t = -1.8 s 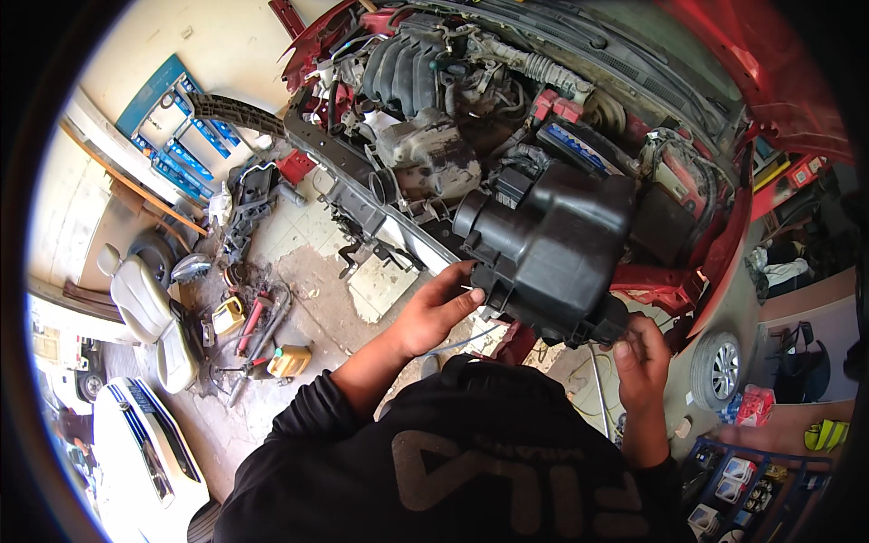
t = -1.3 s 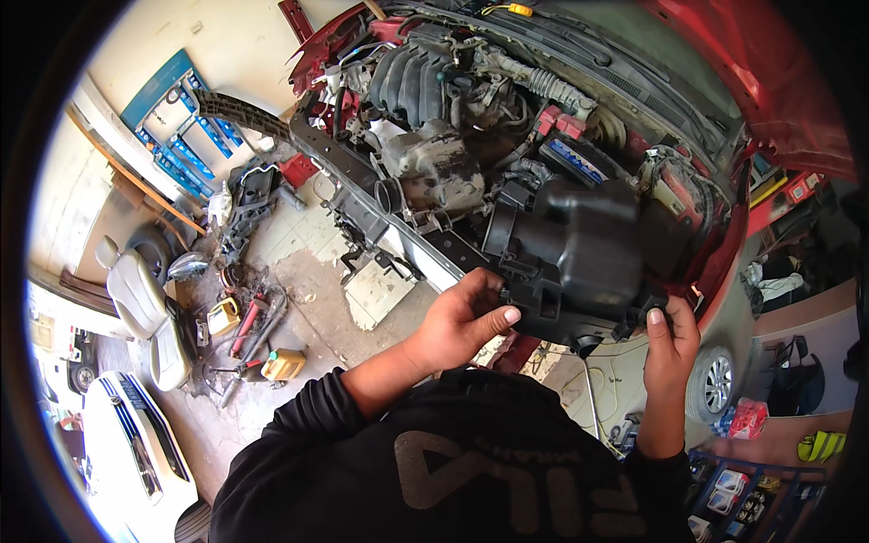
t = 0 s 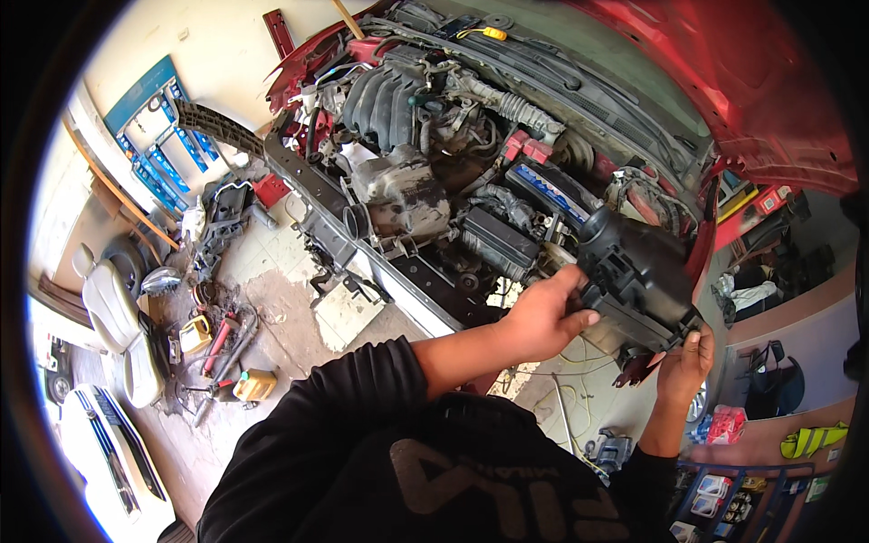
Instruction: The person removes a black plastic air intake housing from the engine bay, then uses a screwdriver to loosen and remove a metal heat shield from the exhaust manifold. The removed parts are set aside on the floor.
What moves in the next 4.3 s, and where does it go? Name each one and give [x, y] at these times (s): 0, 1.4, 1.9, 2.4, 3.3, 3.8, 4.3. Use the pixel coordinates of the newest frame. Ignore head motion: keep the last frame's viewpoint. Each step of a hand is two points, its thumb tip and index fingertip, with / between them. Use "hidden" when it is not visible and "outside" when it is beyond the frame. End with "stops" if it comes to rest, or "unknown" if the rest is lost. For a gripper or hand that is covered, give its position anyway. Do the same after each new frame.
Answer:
black plastic air intake housing: [638, 282] [619, 256] stops
left hand: [590, 318]/[578, 293] [403, 389]/[396, 373] [347, 480]/[335, 471] [298, 526]/[293, 523] outside outside outside
right hand: [697, 332]/[691, 316] [588, 404]/[600, 368] unknown

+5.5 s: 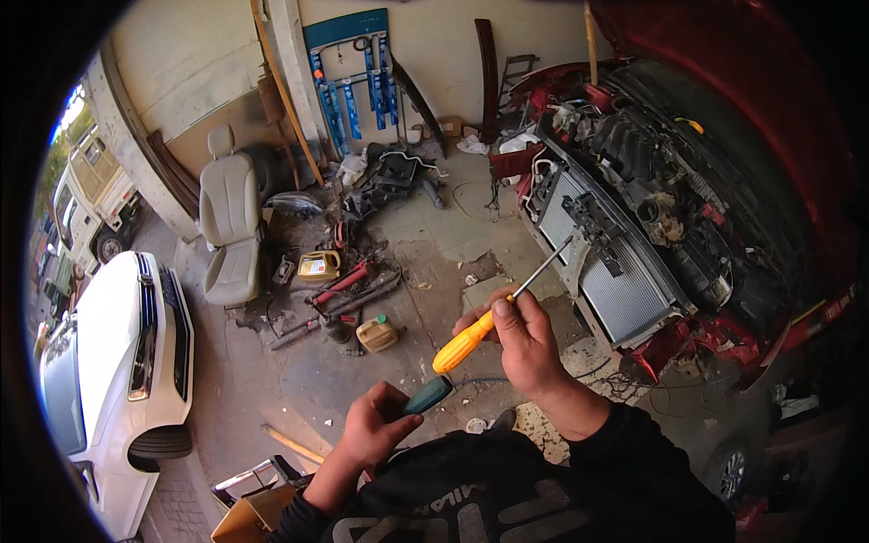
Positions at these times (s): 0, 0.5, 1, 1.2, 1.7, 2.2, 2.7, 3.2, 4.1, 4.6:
yellow-handled screwdriver: [475, 334] [648, 336] [680, 336] [680, 306] [667, 216] [675, 237] [677, 237] [689, 216] [689, 199] [689, 202]
dark green screwdriver grip sleeve: [426, 396] [566, 311] [645, 335] [643, 327] [630, 270] [647, 283] [653, 262] [659, 241] [660, 227] [655, 239]
left hand: [420, 420]/[403, 407] [554, 323]/[557, 301] [633, 334]/[641, 323] [628, 319]/[636, 312] [623, 268]/[629, 261] [636, 283]/[647, 280] [647, 291]/[656, 285] [661, 254]/[670, 242] [667, 235]/[676, 245] [652, 248]/[664, 239]
right hand: [500, 301]/[485, 308] [635, 351]/[632, 344] [661, 364]/[668, 355] [661, 346]/[667, 324] [647, 253]/[653, 238] [657, 235]/[675, 214] [659, 232]/[673, 214] [678, 241]/[683, 238] [670, 233]/[679, 217] [672, 239]/[681, 225]

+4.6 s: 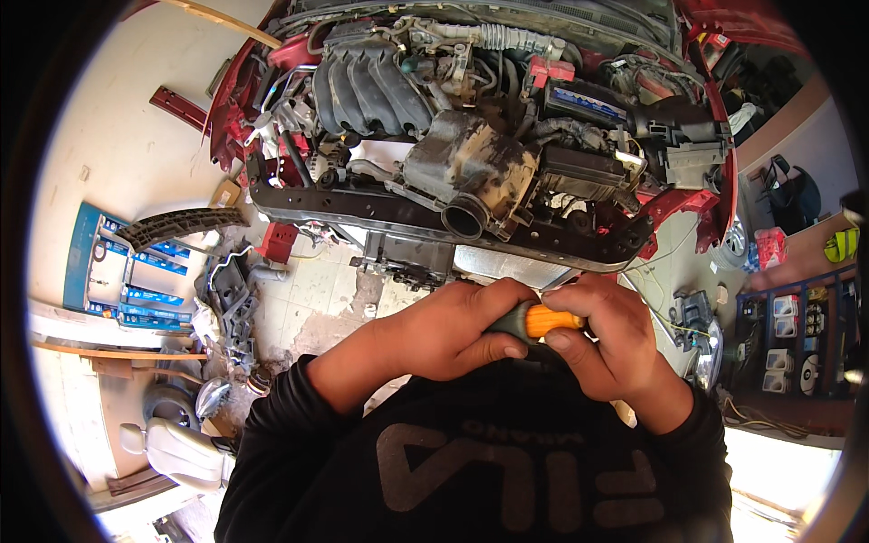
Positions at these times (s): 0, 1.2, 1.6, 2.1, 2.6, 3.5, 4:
yellow-handled screwdriver: [550, 320] [563, 304] [538, 356] [550, 300] [544, 329] [543, 338] [489, 308]
dark green screwdriver grip sleeve: [512, 322] [534, 314] [517, 352] [530, 306] [520, 331] [532, 316] [538, 308]
left hand: [518, 351]/[529, 302] [532, 328]/[521, 295] [525, 398]/[535, 376] [532, 324]/[526, 293] [529, 358]/[520, 337] [521, 348]/[527, 323] [461, 337]/[462, 305]
right hand: [545, 334]/[549, 298] [549, 317]/[561, 293] [540, 371]/[532, 338] [529, 313]/[544, 288] [566, 277]/[544, 290] [535, 274]/[522, 266] [547, 314]/[547, 297]

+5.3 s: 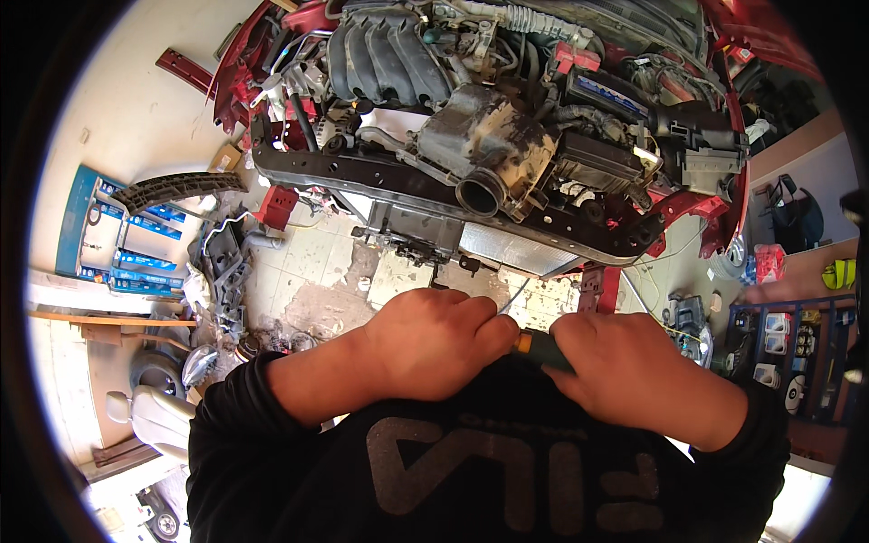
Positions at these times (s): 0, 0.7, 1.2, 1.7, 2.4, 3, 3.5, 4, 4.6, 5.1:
yellow-handled screwdriver: [523, 342] [520, 368] [510, 361] [561, 286] [548, 270] [550, 283] [543, 272] [547, 270] [549, 258] [554, 253]
dark green screwdriver grip sleeve: [549, 350] [549, 373] [557, 371] [534, 288] [530, 273] [525, 283] [523, 272] [526, 270] stops
left hand: [487, 349]/[495, 332] [488, 371]/[489, 359] [486, 370]/[484, 351] [540, 309]/[530, 284] [529, 283]/[530, 269] [532, 310]/[527, 268] [532, 293]/[530, 269] [538, 291]/[531, 260] [525, 288]/[531, 257] [531, 289]/[524, 247]
right hand: [555, 369]/[572, 343] [566, 393]/[592, 372] [571, 402]/[583, 362] [533, 315]/[546, 268] [542, 298]/[532, 251] [553, 298]/[531, 259] [554, 289]/[535, 256] [544, 302]/[537, 257] [542, 302]/[533, 241] [546, 281]/[538, 240]

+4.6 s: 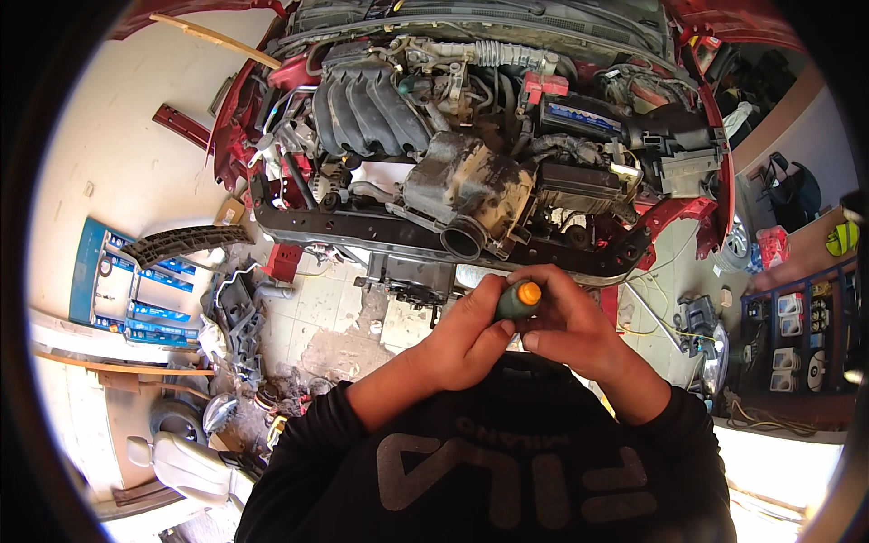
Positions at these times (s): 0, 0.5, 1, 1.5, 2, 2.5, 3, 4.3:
yellow-handled screwdriver: [530, 292] [535, 287] [523, 309] [538, 316] [499, 314] [510, 334] [547, 317] [569, 287]
dark green screwdriver grip sleeve: [513, 303] [513, 302] [501, 316] [511, 324] [529, 306] [530, 336] [594, 331] [600, 306]
left hand: [510, 322]/[514, 293] [518, 322]/[507, 285] [510, 338]/[499, 297] [518, 345]/[508, 308] [508, 332]/[498, 306] [508, 352]/[501, 327] [375, 248]/[370, 243] [486, 256]/[456, 200]
right hand: [526, 333]/[513, 278] [529, 314]/[518, 277] [522, 331]/[522, 314] [514, 333]/[524, 300] [541, 302]/[552, 283] [522, 357]/[523, 320] [583, 343]/[590, 316] [611, 304]/[601, 297]

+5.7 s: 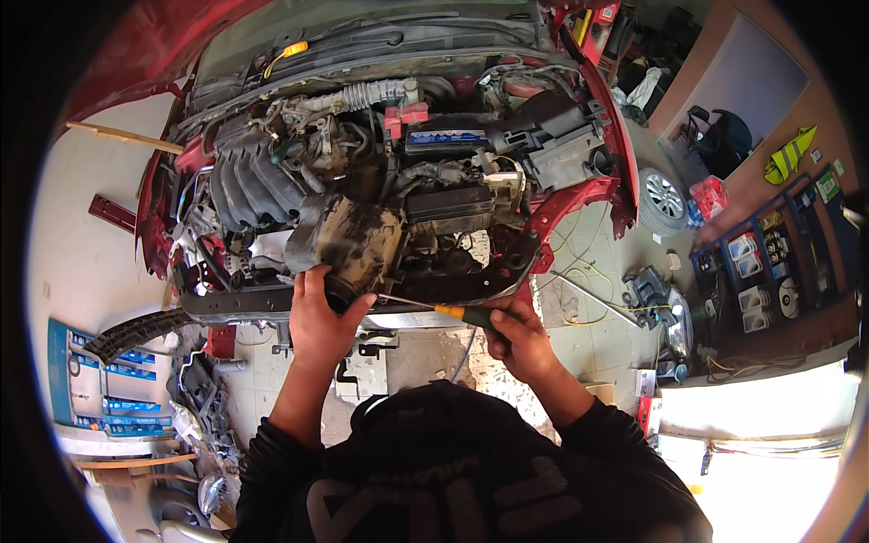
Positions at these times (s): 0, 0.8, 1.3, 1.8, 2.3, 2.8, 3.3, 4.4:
yellow-handled screwdriver: [449, 311] [452, 318] [457, 320] [461, 316] [463, 311] stops
dark green screwdriver grip sleeve: [483, 318] [484, 330] [488, 336] [492, 327] [496, 323] [495, 322] [501, 313] [502, 323]
right hand: [494, 313]/[486, 308] [495, 320]/[483, 323] [490, 326]/[475, 330] [484, 338]/[479, 311] [510, 304]/[493, 312] [513, 306]/[499, 310] [519, 302]/[503, 304] [519, 302]/[499, 307]

